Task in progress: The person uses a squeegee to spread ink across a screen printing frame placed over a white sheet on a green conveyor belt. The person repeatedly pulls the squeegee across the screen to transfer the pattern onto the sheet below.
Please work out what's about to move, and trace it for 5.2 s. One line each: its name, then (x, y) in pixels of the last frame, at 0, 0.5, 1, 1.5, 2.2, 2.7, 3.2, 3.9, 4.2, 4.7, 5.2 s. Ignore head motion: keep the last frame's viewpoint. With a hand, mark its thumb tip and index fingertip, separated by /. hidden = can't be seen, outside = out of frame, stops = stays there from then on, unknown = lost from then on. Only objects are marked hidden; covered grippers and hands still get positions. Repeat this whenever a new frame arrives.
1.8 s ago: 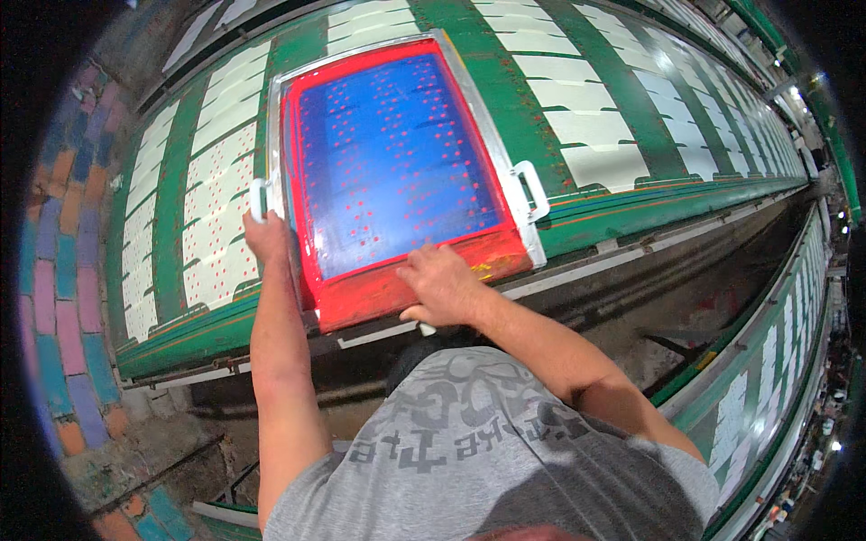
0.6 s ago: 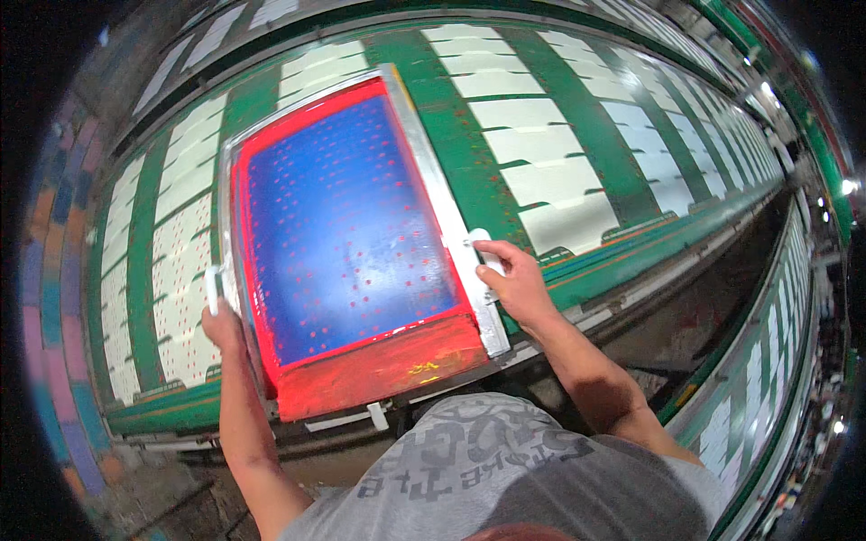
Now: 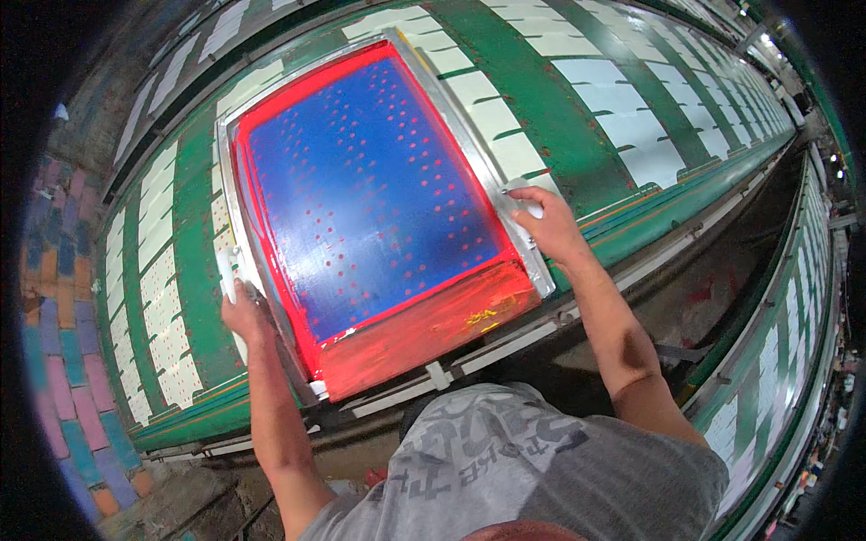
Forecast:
screen printing frame with blue mesh: (371, 200) (467, 175) (474, 171) (470, 181) (469, 189) (464, 181) (459, 189) (454, 179) (455, 180) (460, 188) (469, 182)
red ink-stained squeegee: (430, 334) (430, 334) (430, 334) (528, 291) (515, 296) (502, 245) (438, 107) (414, 69) (412, 69) (450, 120) (516, 251)
left hand: (235, 279)/(242, 281) (314, 249)/(319, 252) (331, 248)/(330, 258) (348, 246)/(328, 242) (352, 234)/(324, 228) (353, 241)/(324, 232) (350, 257)/(319, 249) (352, 262)/(320, 257) (351, 260)/(319, 254) (349, 251)/(319, 245) (349, 240)/(318, 230)
right hand: (512, 214)/(511, 195) (596, 197)/(592, 185) (596, 236)/(597, 206) (575, 293)/(553, 277) (539, 287)/(513, 281) (509, 246)/(491, 235) (439, 114)/(426, 109) (416, 64)/(409, 64) (419, 67)/(412, 66) (449, 125)/(433, 124) (516, 247)/(502, 244)

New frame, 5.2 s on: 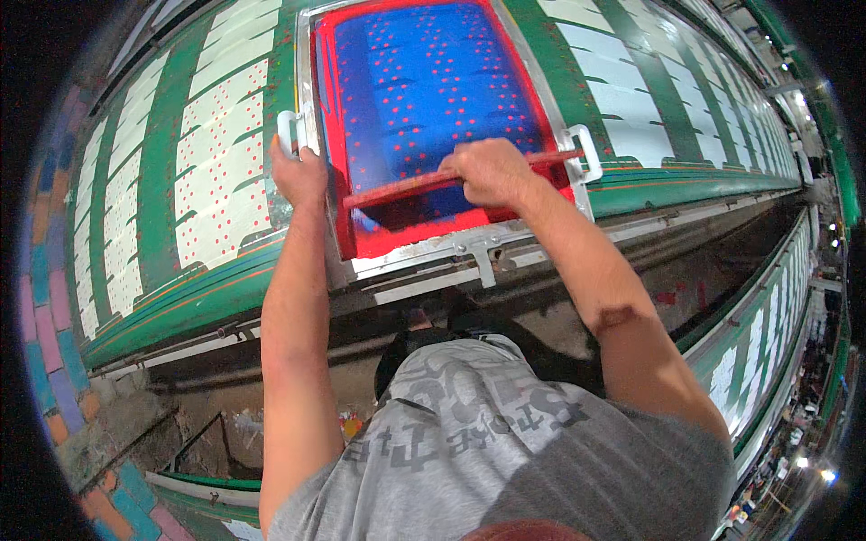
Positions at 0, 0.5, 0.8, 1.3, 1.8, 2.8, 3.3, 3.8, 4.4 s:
screen printing frame with blue mesh: (436, 111) (436, 112) (427, 109) (443, 105) (447, 98) (604, 91) (617, 95) (599, 101) (608, 97)
red ink-stained squeegee: (464, 177) (485, 236) (515, 227) (689, 177) stops
left hand: (302, 149)/(275, 136) (294, 146)/(268, 136) (282, 154)/(262, 153) (276, 156)/(265, 170) (275, 158)/(270, 175) (488, 99)/(480, 109) (525, 99)/(510, 107) (523, 112)/(510, 121) (526, 87)/(505, 77)
right hand: (468, 179)/(455, 173) (457, 260)/(455, 223) (509, 238)/(507, 203) (566, 157)/(566, 140) (575, 146)/(572, 132) (677, 145)/(672, 137) (687, 155)/(682, 145) (682, 183)/(683, 162) (668, 192)/(657, 177)

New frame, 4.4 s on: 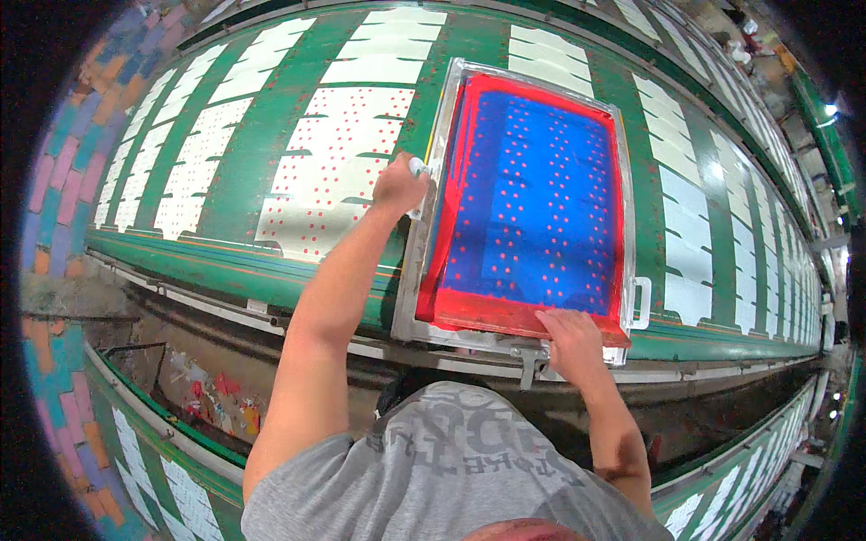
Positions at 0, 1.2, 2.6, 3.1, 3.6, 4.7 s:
screen printing frame with blue mesh: (534, 203) (528, 213) (529, 225) (536, 225) (523, 212) (555, 216)
red ink-stained squeegee: (532, 319) (551, 141) (547, 226) (528, 327) (527, 340) (658, 354)
left hand: (423, 176)/(410, 162) (415, 180)/(407, 172) (418, 169)/(402, 159) (412, 186)/(397, 185) (390, 186)/(368, 188) (385, 191)/(365, 200)
right hand: (558, 337)/(545, 314) (558, 153)/(543, 139) (560, 230)/(550, 220) (544, 335)/(536, 320) (514, 366)/(526, 339) (639, 306)/(642, 289)

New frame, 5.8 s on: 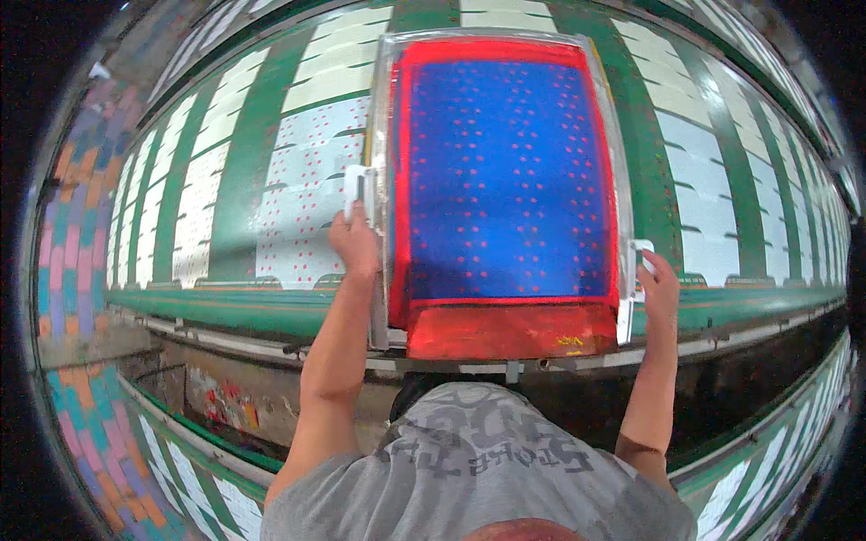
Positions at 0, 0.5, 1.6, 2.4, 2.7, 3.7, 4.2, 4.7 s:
screen printing frame with blue mesh: (503, 183) (521, 186) (515, 192) (512, 193) (517, 192) (514, 188) (515, 195) (522, 205)
red ink-stained squeegee: (511, 331) (511, 331) (536, 304) (532, 224) (519, 116) (518, 66) (520, 96) (533, 224)
left hand: (355, 203)/(360, 211) (375, 204)/(371, 211) (399, 204)/(380, 193) (390, 211)/(378, 200) (385, 221)/(366, 203) (383, 226)/(362, 210) (382, 221)/(363, 206) (387, 207)/(368, 193)
right hand: (637, 268)/(641, 253) (650, 277)/(654, 259) (560, 314)/(540, 295) (549, 234)/(529, 213) (529, 120)/(516, 113) (523, 66)/(509, 59) (529, 98)/(516, 93) (544, 228)/(530, 220)

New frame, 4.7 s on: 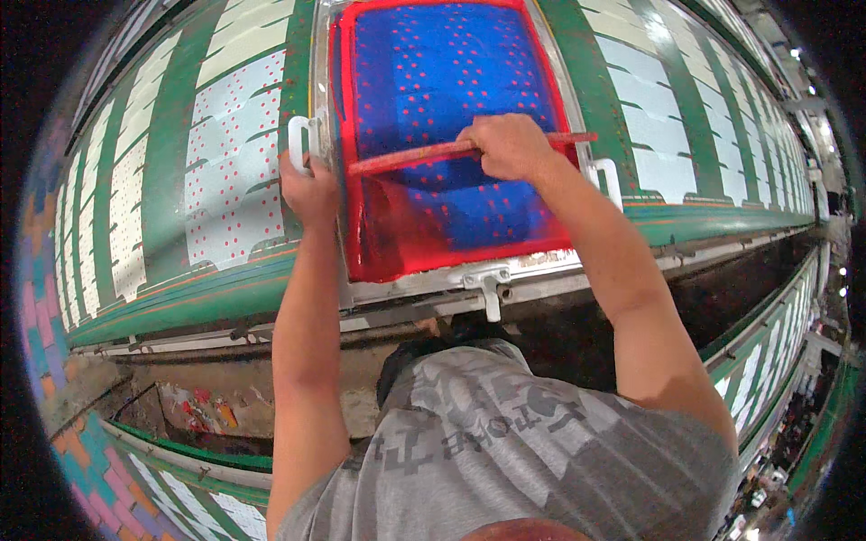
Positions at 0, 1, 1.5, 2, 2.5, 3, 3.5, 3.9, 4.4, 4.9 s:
screen printing frame with blue mesh: (457, 133) (448, 121) (440, 123) (469, 118) (556, 104) (644, 119) (655, 124) (630, 126) (643, 122) (653, 127)
red ink-stained squeegee: (472, 149) (494, 260) (504, 261) (504, 261) (504, 261) (504, 261) (504, 261) (650, 234) (677, 218) (690, 232)
left hand: (312, 157)/(290, 147) (295, 157)/(278, 155) (292, 160)/(277, 170) (289, 163)/(272, 177) (346, 123)/(345, 136) (522, 124)/(506, 135) (555, 125)/(548, 134) (551, 132)/(541, 140) (561, 131)/(541, 117) (569, 135)/(553, 113)
right hand: (485, 152)/(468, 146) (465, 294)/(468, 254) (573, 225)/(590, 189) (599, 201)/(607, 176) (661, 180)/(666, 158) (709, 196)/(710, 181) (713, 202)/(713, 187) (689, 240)/(691, 217) (692, 229)/(686, 214) (684, 238)/(676, 224)

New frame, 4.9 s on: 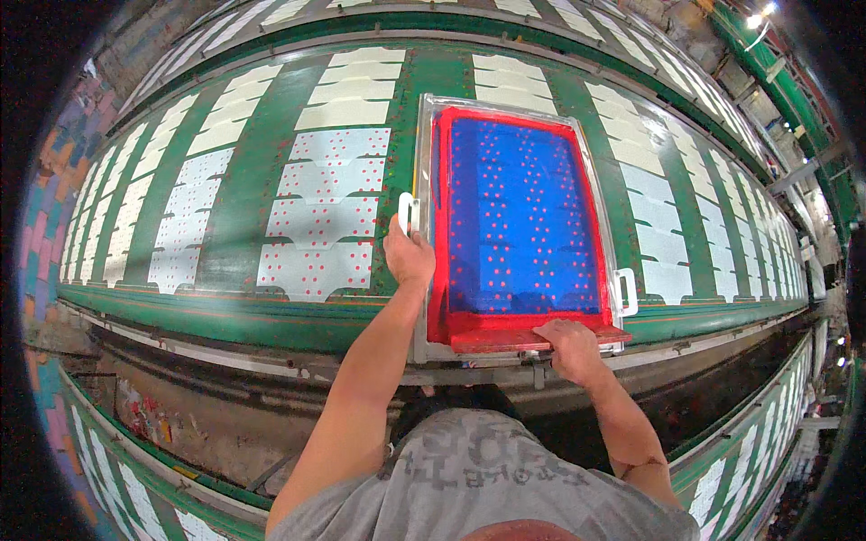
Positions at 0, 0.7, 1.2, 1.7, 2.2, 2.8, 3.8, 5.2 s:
screen printing frame with blue mesh: (521, 220) (514, 225) (509, 226) (510, 230) (514, 240) (519, 236) (525, 229) (654, 242)
red ink-stained squeegee: (540, 337) (519, 180) (511, 124) (516, 141) (531, 246) (531, 336) (526, 343) (526, 343)
left hand: (416, 237)/(399, 216) (403, 244)/(385, 222) (399, 251)/(382, 228) (398, 247)/(382, 226) (405, 233)/(385, 215) (400, 225)/(382, 210) (378, 228)/(356, 236) (564, 240)/(557, 240)
right hand: (553, 346)/(540, 329) (528, 185)/(519, 178) (520, 129)/(509, 123) (527, 143)/(515, 138) (543, 250)/(532, 245) (526, 352)/(530, 325) (613, 297)/(616, 281) (698, 295)/(697, 288)

